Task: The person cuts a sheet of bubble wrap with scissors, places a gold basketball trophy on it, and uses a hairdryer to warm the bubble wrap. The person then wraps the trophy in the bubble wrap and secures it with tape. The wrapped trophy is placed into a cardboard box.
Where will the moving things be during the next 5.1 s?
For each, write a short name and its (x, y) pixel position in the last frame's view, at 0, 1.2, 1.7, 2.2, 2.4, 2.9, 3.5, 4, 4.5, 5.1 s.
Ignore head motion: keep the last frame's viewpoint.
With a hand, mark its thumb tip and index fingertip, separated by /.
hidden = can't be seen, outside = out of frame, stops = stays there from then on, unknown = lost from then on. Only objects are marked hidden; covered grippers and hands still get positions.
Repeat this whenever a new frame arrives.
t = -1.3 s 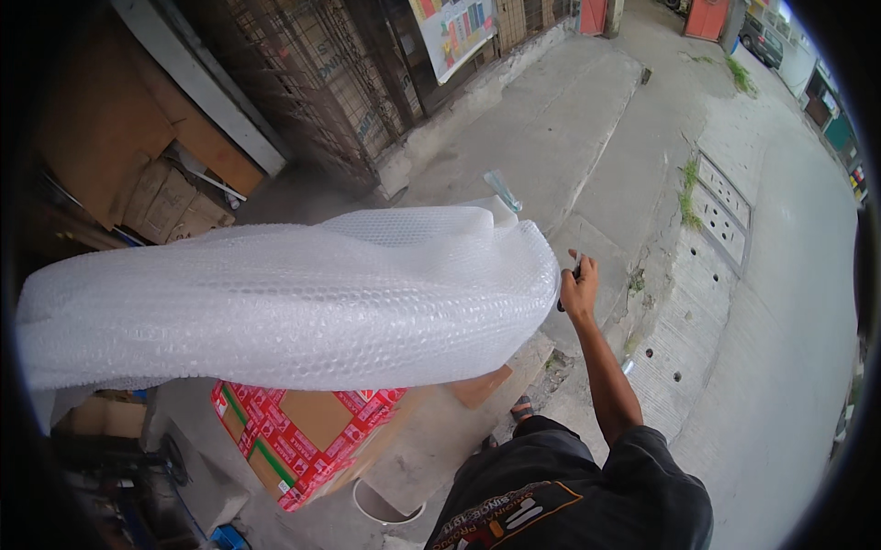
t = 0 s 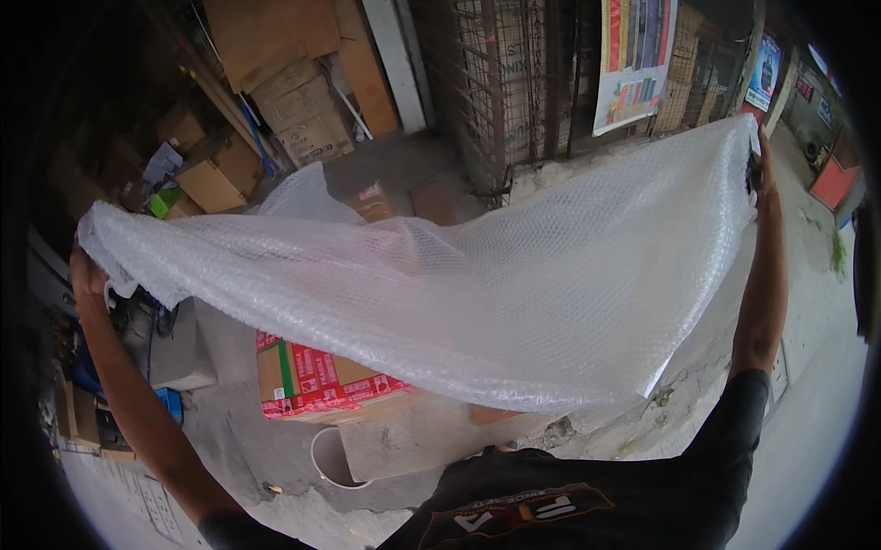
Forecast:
sheet of bubble wrap: (454, 302) (399, 131) (284, 236) (267, 303) (322, 204) (331, 240) (372, 306) (366, 340) (413, 329) (409, 345)
black-handled scissors: (754, 168) (536, 222) (538, 288) (534, 373) (572, 54) (587, 217) (589, 361) (604, 396) (590, 398) (556, 471)
right hand: (750, 140)/(735, 145) (510, 209)/(526, 212) (395, 286)/(398, 258) (497, 374)/(507, 378) (556, 42)/(576, 52) (567, 211)/(582, 210) (576, 351)/(586, 356) (593, 380)/(597, 382) (577, 392)/(584, 398) (551, 457)/(553, 460)

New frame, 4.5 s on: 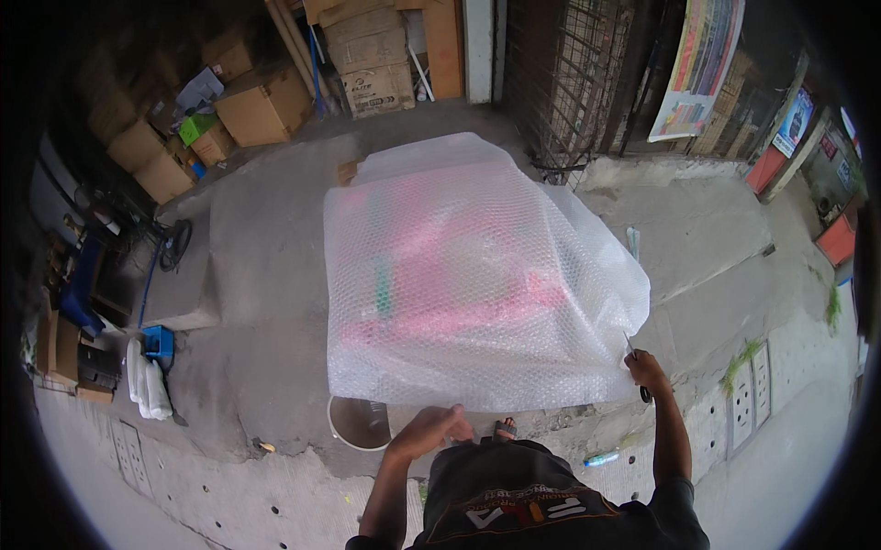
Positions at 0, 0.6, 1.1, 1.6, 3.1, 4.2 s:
sheet of bubble wrap: (475, 282) (484, 292) (424, 243) (435, 277) (441, 290) (436, 281)
black-handled scissors: (636, 364) (595, 436) (668, 201) (649, 274) (545, 419) (529, 404)
left hand: (460, 407)/(466, 409) (355, 191)/(333, 198) (211, 262)/(211, 268) (495, 400)/(500, 396) (503, 364)/(508, 361) (486, 379)/(498, 397)
right hand: (626, 358)/(629, 365) (592, 422)/(592, 426) (664, 193)/(659, 191) (645, 257)/(648, 251) (552, 433)/(550, 423) (530, 414)/(526, 414)

